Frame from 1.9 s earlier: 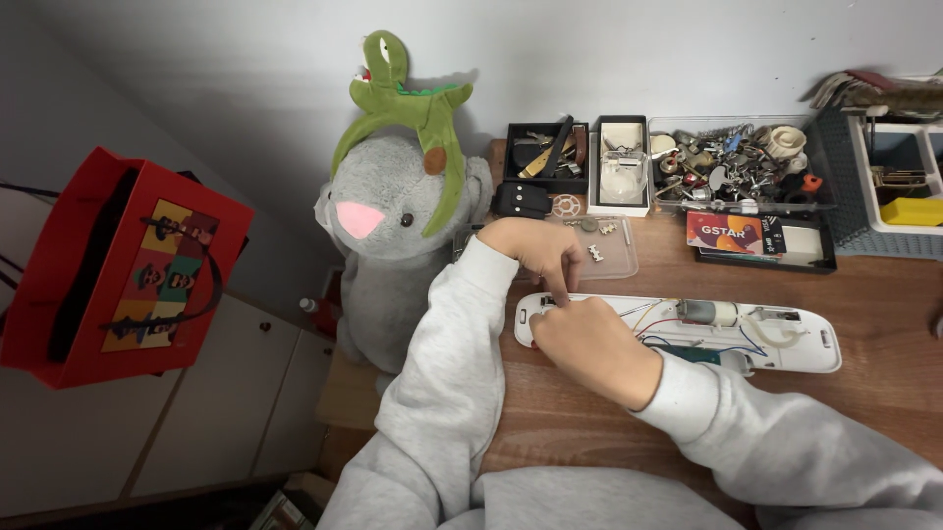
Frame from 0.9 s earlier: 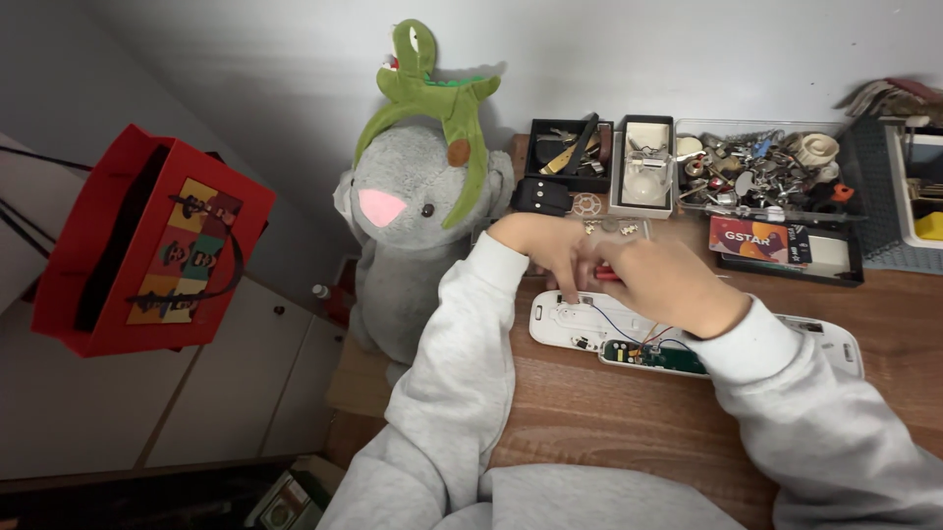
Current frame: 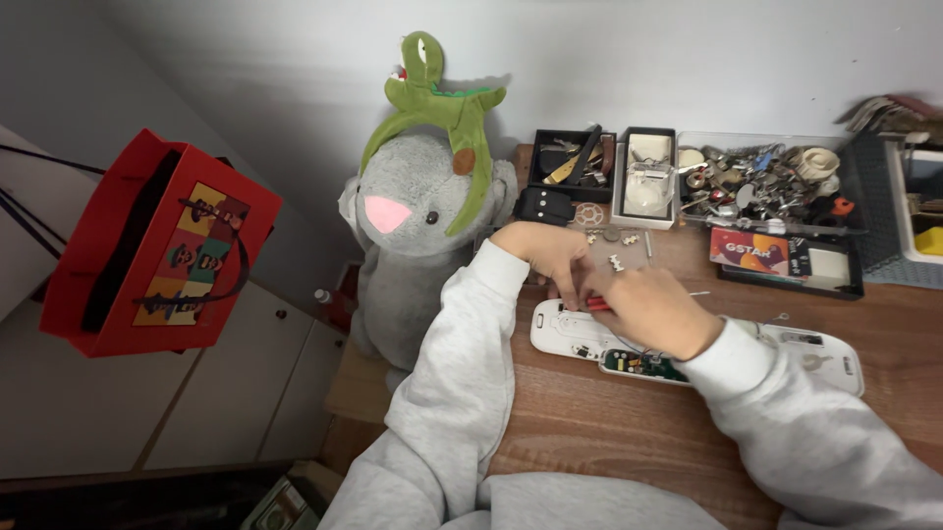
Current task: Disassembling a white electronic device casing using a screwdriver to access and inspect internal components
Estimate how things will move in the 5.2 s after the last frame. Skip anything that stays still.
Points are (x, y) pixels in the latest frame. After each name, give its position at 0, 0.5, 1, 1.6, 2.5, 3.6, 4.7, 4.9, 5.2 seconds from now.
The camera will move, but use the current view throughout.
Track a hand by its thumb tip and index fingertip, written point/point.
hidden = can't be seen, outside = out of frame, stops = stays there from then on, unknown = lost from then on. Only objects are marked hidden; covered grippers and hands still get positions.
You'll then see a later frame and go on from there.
red-handled screwdriver: (598, 305) (594, 308) (591, 310) (585, 316) (582, 316) (586, 313) (597, 310) stops
left hand: (572, 311)/(582, 299) (575, 311)/(587, 299) (572, 311)/(580, 298) (569, 309)/(579, 297) (584, 296)/(592, 297) (651, 268)/(662, 280) (644, 261)/(668, 271) (646, 256)/(673, 265) (649, 253)/(679, 256)

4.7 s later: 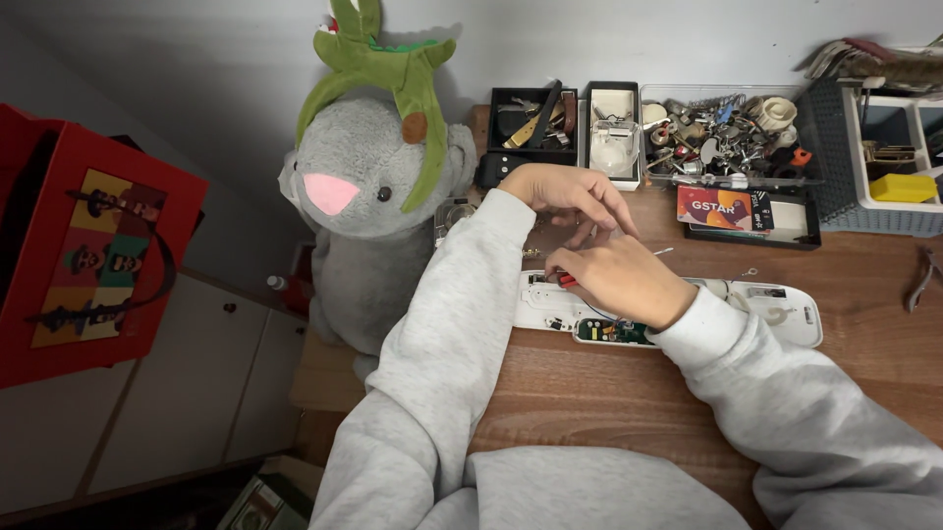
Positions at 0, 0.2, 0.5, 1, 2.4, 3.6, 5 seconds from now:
left hand: (612, 226)/(636, 235) (614, 222)/(641, 229) (617, 218)/(647, 219) (617, 216)/(648, 216) (619, 216)/(646, 212) stops

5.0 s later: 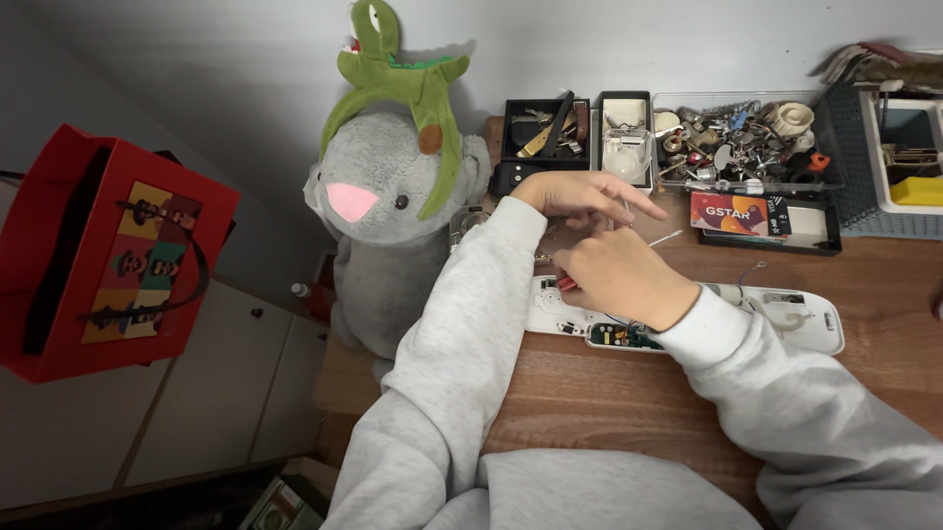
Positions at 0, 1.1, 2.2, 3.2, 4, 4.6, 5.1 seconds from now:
red-handled screwdriver: (566, 284) (555, 291) (563, 326) (651, 196) (644, 207) (644, 199) (637, 201)
left hand: (628, 217)/(659, 212) (628, 216)/(656, 211) (626, 216)/(656, 211) (631, 195)/(640, 189) (615, 190)/(620, 188) (618, 181)/(626, 181) (617, 179)/(624, 181)
right hand: (566, 293)/(576, 275) (577, 281)/(573, 284) (589, 312)/(583, 317) (640, 206)/(650, 187) (624, 207)/(621, 174) (640, 204)/(639, 178) (636, 209)/(627, 175)

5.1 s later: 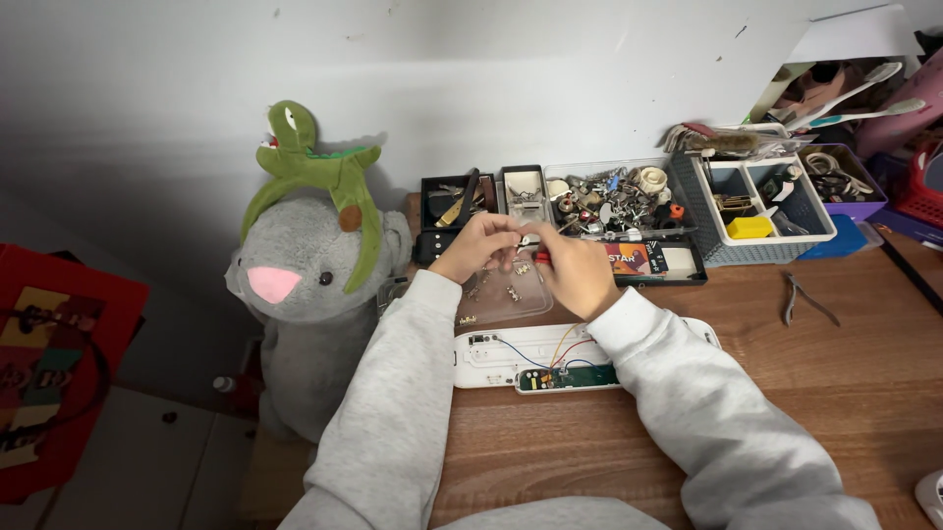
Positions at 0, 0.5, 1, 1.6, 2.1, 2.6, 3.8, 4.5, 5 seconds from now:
red-handled screwdriver: (542, 256) (548, 259) (551, 256) (550, 259) (560, 252) stops
right hand: (542, 263)/(530, 235) (542, 259)/(534, 234) (550, 259)/(542, 235) (542, 261)/(542, 237) (548, 251)/(543, 230) (548, 234)/(546, 227) (547, 249)/(542, 232) stops

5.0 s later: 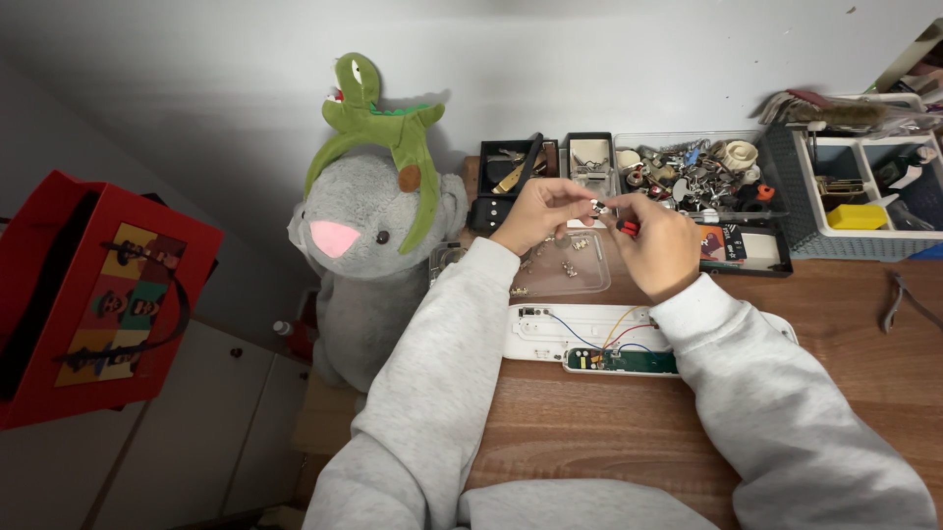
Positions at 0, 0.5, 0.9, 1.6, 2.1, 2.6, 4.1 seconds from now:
red-handled screwdriver: (629, 228) (637, 224) (634, 221) (634, 222) (639, 221) (641, 220) (646, 219)
left hand: (592, 207)/(597, 199) (590, 203)/(594, 203) (594, 205)/(597, 205) (597, 207)/(601, 198) (600, 208)/(609, 202) (608, 222)/(612, 201) (610, 209)/(614, 203)
right hand: (613, 225)/(611, 203) (613, 213)/(615, 205) (614, 213)/(613, 208) (615, 212)/(616, 208) (621, 216)/(623, 211) (622, 214)/(625, 211) (624, 208)/(623, 211)

